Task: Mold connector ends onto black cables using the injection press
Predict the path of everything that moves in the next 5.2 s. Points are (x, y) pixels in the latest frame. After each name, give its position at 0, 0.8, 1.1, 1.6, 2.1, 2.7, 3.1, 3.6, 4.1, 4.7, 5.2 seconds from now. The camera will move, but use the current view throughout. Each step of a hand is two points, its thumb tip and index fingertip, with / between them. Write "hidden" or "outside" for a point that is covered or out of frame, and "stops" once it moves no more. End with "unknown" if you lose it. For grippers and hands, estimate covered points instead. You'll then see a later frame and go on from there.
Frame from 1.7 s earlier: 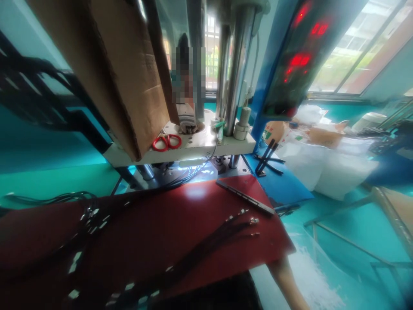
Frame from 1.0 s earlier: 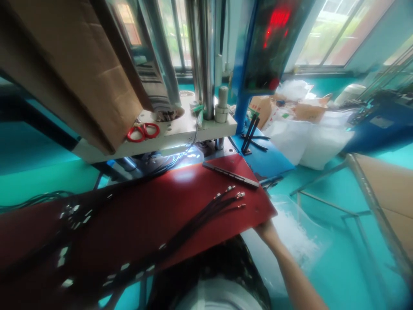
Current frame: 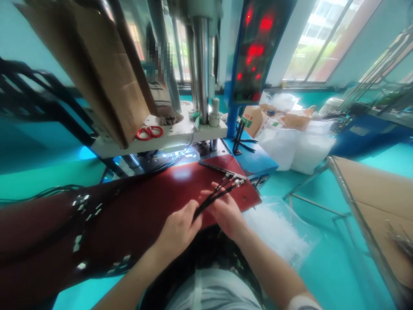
bundle of black cables: (203, 205) (210, 196) (202, 215) (202, 207) (186, 194) (198, 199) (190, 195) (194, 197) (187, 194) (193, 196) (184, 194)
slotted metal jig bar: (221, 170) (221, 170) (221, 170) (221, 170) (216, 178) (202, 182) (201, 184) (200, 184) (202, 183) (198, 184) (198, 186)
left hand: (200, 212)/(198, 213) (212, 201)/(213, 204) (213, 198)/(212, 209) (209, 198)/(207, 207) (194, 195)/(191, 199) (205, 200)/(206, 204) (198, 194)/(197, 199) (202, 198)/(202, 203) (192, 193)/(191, 195) (200, 193)/(200, 199) (193, 191)/(191, 198)
right hand: (215, 203)/(212, 187) (218, 180)/(210, 169) (198, 182)/(190, 177) (198, 188)/(189, 182) (222, 190)/(221, 189) (207, 189)/(202, 189) (206, 190)/(201, 189) (206, 191)/(202, 183) (207, 191)/(203, 182) (205, 194)/(201, 185) (204, 194)/(200, 185)

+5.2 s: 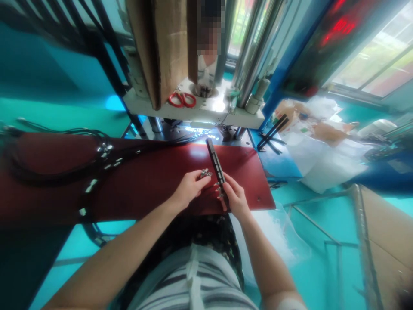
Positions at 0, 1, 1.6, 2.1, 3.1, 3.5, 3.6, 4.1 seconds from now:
bundle of black cables: (204, 177) (198, 187) (200, 189) (198, 188) (199, 192) (193, 190) (194, 190) (199, 190)
slotted metal jig bar: (218, 172) (214, 174) (212, 174) (212, 174) (208, 176) (211, 175) (210, 175) (208, 177)
left hand: (213, 177)/(209, 182) (202, 172)/(195, 172) (209, 177)/(203, 179) (197, 167)/(194, 164) (202, 168)/(201, 176) (178, 155)/(187, 164) (187, 160)/(192, 167) (200, 166)/(197, 174)
right hand: (224, 183)/(220, 172) (222, 184)/(218, 173) (221, 186)/(216, 175) (221, 186)/(217, 175) (217, 188)/(213, 177) stops

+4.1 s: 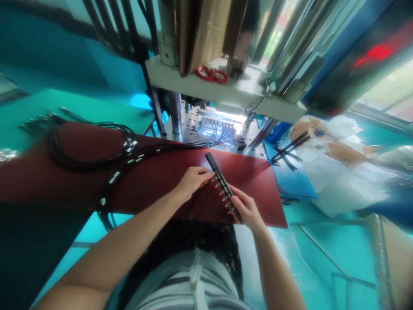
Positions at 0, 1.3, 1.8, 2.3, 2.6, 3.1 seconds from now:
bundle of black cables: (186, 146) (209, 141) (207, 140) (217, 146) (221, 163) (237, 210)
slotted metal jig bar: hidden hidden hidden (219, 124) (215, 130) (255, 146)
left hand: (217, 173)/(212, 180) (209, 148)/(206, 145) (207, 146)/(206, 144) (220, 155)/(222, 153) (230, 156)/(237, 160) (243, 216)/(236, 224)

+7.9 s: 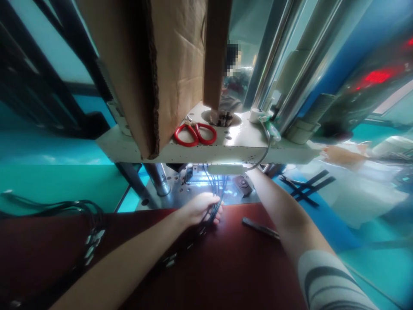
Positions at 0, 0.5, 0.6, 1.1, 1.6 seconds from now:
left hand: (222, 198)/(224, 205) (222, 200)/(224, 205) (224, 200)/(226, 205) (202, 182)/(212, 171) (209, 180)/(216, 174)

